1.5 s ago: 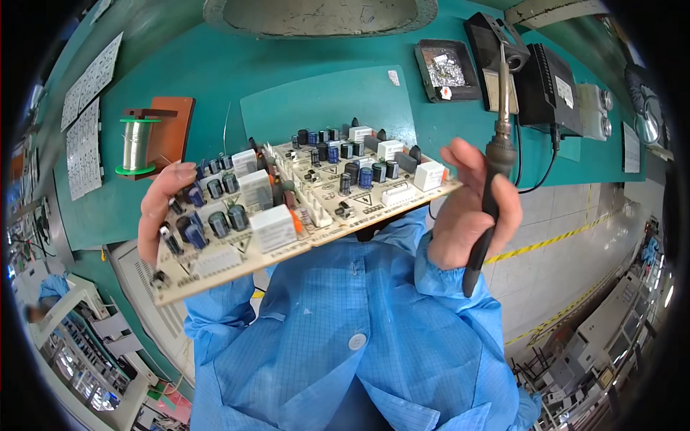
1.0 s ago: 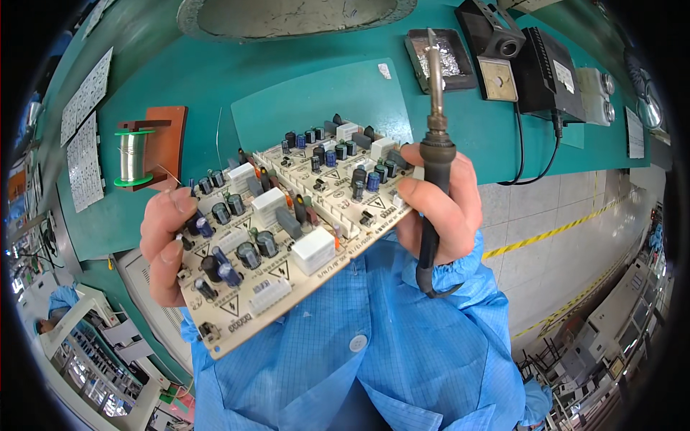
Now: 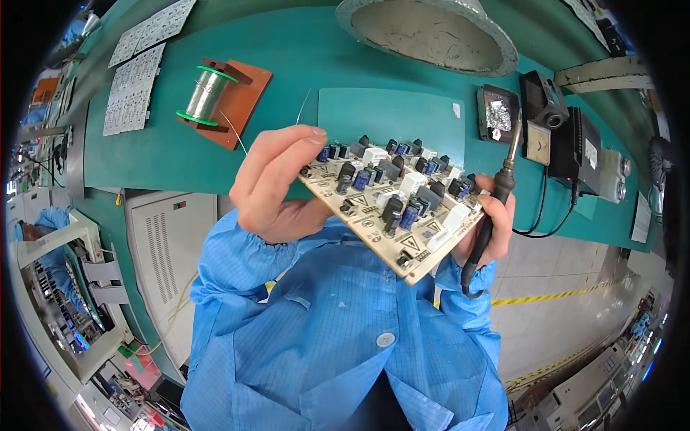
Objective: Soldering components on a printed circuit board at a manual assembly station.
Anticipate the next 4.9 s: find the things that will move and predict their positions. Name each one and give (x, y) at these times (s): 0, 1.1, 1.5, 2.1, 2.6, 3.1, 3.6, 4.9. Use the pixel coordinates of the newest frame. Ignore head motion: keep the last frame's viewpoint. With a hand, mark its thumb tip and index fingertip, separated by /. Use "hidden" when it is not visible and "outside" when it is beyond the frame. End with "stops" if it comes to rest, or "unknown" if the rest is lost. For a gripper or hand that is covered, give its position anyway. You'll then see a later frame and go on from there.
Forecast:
circuit board panel with capacitors: (394, 199) (433, 208) (494, 229) (499, 240) (449, 218) (415, 205) (420, 204) outside
soldering iron: (502, 185) (514, 178) (485, 155) (475, 152) (536, 194) (532, 194) (505, 170) (494, 173)
left hand: (349, 172)/(319, 133) (388, 195)/(372, 158) (501, 266)/(514, 248) (500, 279)/(523, 263) (360, 180)/(364, 151) (346, 167)/(328, 131) (363, 189)/(342, 167) outside
right hand: (471, 201)/(485, 195) (480, 197)/(494, 188) (444, 183)/(458, 168) (435, 185)/(451, 167) (496, 203)/(513, 199) (481, 197)/(505, 199) (457, 179)/(482, 180) (470, 187)/(487, 172)

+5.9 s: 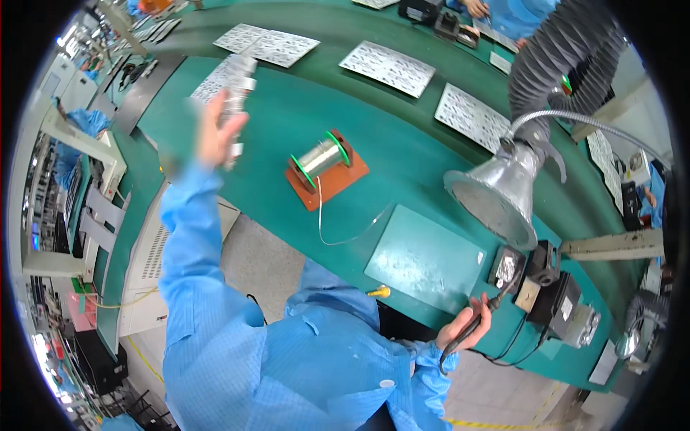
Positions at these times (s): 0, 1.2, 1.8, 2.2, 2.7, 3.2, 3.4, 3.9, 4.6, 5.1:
circuit board panel with capacitors: (239, 108) (430, 260) stops
soldering iron: (491, 306) (495, 287) (451, 300) (409, 302) (409, 298) (413, 297) (411, 295) (424, 293) stops
solder wire strand: (334, 244) (334, 244) (303, 238) (299, 239) (301, 239) (303, 238) (304, 239) (306, 237) stops
left hand: (243, 116)/(226, 91) (380, 213)/(381, 198) (363, 270)/(366, 266) (366, 270)/(368, 268) (368, 267)/(370, 265) (368, 269)/(370, 266) (369, 268)/(371, 265) (375, 265)/(377, 263) (373, 261)/(378, 259) (376, 259)/(380, 257)
right hand: (470, 311)/(486, 304) (466, 290)/(489, 285) (442, 320)/(455, 304) (405, 314)/(413, 307) (406, 307)/(412, 303) (413, 308)/(419, 300) (410, 306)/(416, 299) (426, 305)/(431, 296) (429, 299)/(432, 291) (430, 301)/(433, 291)

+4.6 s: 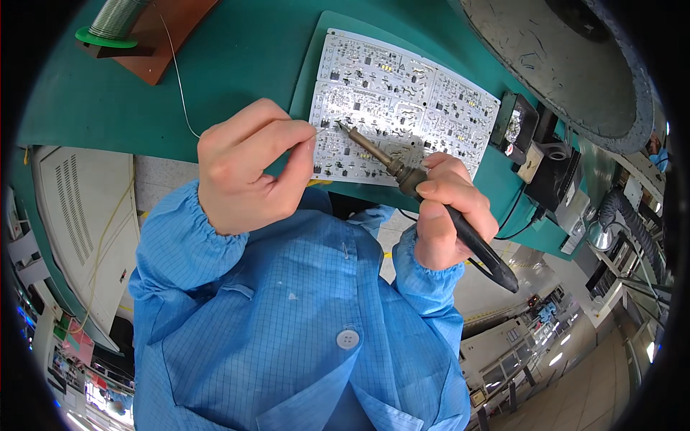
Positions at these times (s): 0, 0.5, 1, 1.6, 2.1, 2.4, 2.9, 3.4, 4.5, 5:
circuit board panel with capacitors: (403, 110) (403, 110) (403, 110) (403, 110) (398, 123) (398, 140) stops
soldering iron: (412, 181) (412, 180) (411, 179) (520, 199) (493, 172) (495, 197) (447, 203) (455, 189) (490, 191) (445, 205)
solder wire strand: (189, 124) (189, 121) (193, 122) (182, 129) (191, 135) (184, 131) (239, 114) (245, 112) (203, 114) (195, 119)
left hand: (301, 136)/(309, 133) (307, 132)/(312, 128) (308, 132)/(316, 128) (286, 142)/(292, 134) (292, 164)/(291, 161) (280, 159)/(282, 158) (359, 147)/(365, 145) (365, 145)/(373, 143) (316, 142)/(320, 142) (291, 141)/(290, 140)
right hand: (422, 204)/(427, 188) (423, 204)/(428, 187) (422, 205)/(423, 185) (510, 226)/(521, 204) (453, 185)/(492, 178) (465, 218)/(498, 204) (451, 227)/(457, 206) (464, 216)/(463, 193) (486, 213)/(491, 195) (452, 230)/(460, 207)

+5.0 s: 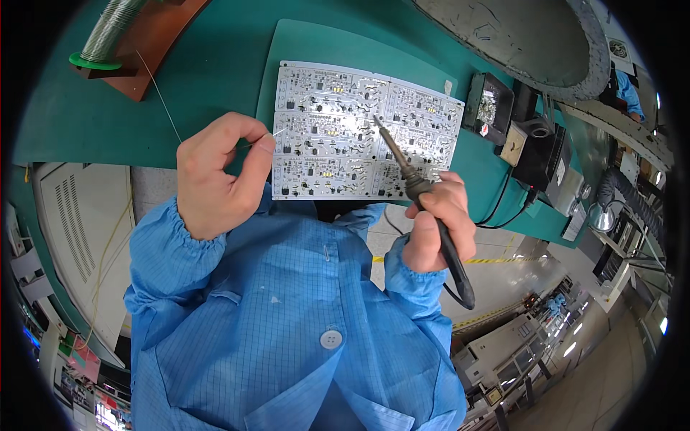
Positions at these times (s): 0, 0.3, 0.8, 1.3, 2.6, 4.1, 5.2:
circuit board panel with capacitors: (367, 134) (367, 134) (367, 134) (367, 134) (368, 132) (365, 138) (342, 103)
soldering iron: (417, 189) (411, 184) (379, 185) (354, 174) (377, 143) (473, 164) (460, 180)
solder wire strand: (175, 128) (176, 127) (177, 115) (180, 121) (176, 70) (177, 70) (233, 125)
left hand: (260, 141)/(259, 140) (266, 145)/(265, 144) (266, 140)/(263, 139) (272, 136)/(266, 139) (270, 92)/(265, 93) (269, 86)/(267, 87) (350, 198)/(357, 195)
right hand: (427, 213)/(434, 189) (411, 206)/(416, 192) (383, 215)/(393, 190) (357, 199)/(366, 181) (376, 175)/(382, 150) (419, 195)/(471, 169) (411, 208)/(456, 190)

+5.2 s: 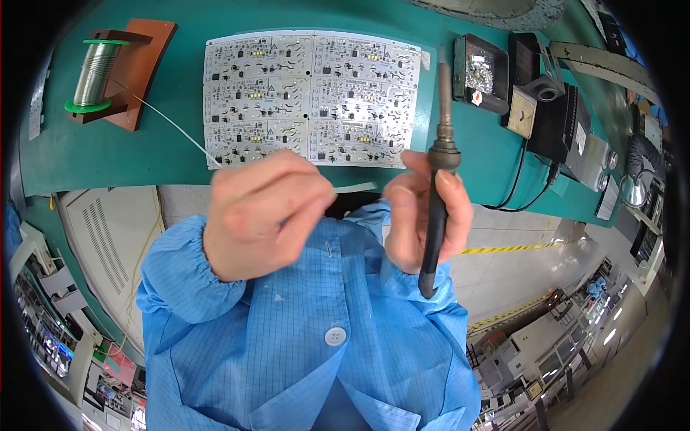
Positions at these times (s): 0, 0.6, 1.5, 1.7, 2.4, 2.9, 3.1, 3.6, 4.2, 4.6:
soldering iron: (444, 157) (382, 187) (373, 183) (388, 187) (494, 153) (491, 131) (483, 141) (448, 144) (466, 146) (488, 130)
solder wire strand: (194, 143) (186, 126) (185, 128) (185, 126) (192, 120) (196, 109) (206, 98) (225, 79) (182, 111) (141, 123)
left hand: (321, 193)/(323, 190) (294, 145)/(295, 144) (292, 147)/(294, 146) (293, 147)/(295, 145) (304, 146)/(307, 144) (313, 133)/(319, 127) (332, 120)/(334, 115) (355, 99)/(361, 97) (302, 113)/(309, 108) (224, 113)/(218, 109)
right hand: (395, 196)/(438, 170) (384, 207)/(387, 197) (374, 212)/(378, 192) (387, 212)/(395, 194) (467, 188)/(488, 157) (476, 156)/(494, 134) (479, 168)/(485, 145) (457, 165)/(459, 143) (474, 169)/(477, 144) (460, 150)/(482, 134)

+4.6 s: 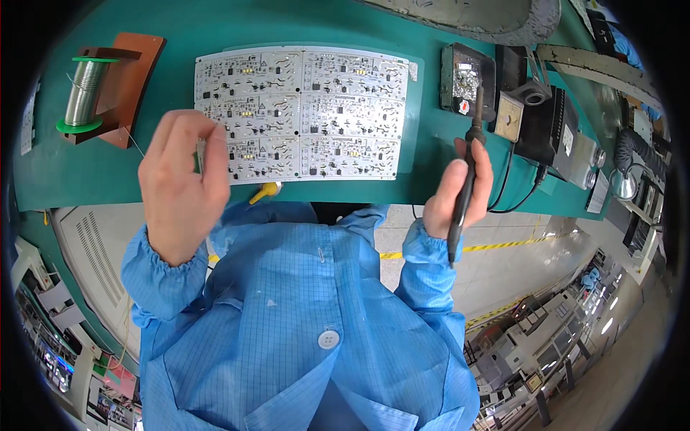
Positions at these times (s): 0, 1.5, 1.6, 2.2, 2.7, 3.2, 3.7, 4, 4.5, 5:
circuit board panel with capacitors: (300, 114) (300, 114) (300, 114) (300, 114) (300, 114) (306, 140) (300, 141) (296, 140) stops
soldering iron: (474, 138) (375, 179) (377, 180) (381, 181) (390, 180) (470, 134) (476, 136) (469, 137) (480, 142) (433, 188)
solder wire strand: (136, 144) (175, 129) (175, 132) (176, 134) (139, 153) (124, 133) stops
left hand: (217, 131)/(211, 128) (295, 141)/(295, 137) (291, 143)/(292, 141) (298, 141)/(299, 139) (242, 146)/(244, 145) (199, 119)/(196, 121) (193, 112)/(194, 103) (183, 112)/(187, 102) (180, 105)/(182, 96) (188, 104)/(185, 105)
right hand: (447, 159)/(469, 141) (379, 206)/(384, 188) (383, 205)/(386, 189) (387, 203)/(392, 185) (392, 205)/(397, 186) (457, 163)/(472, 137) (454, 162)/(471, 139) (454, 161)/(469, 140) (458, 163)/(470, 146) (439, 210)/(442, 191)

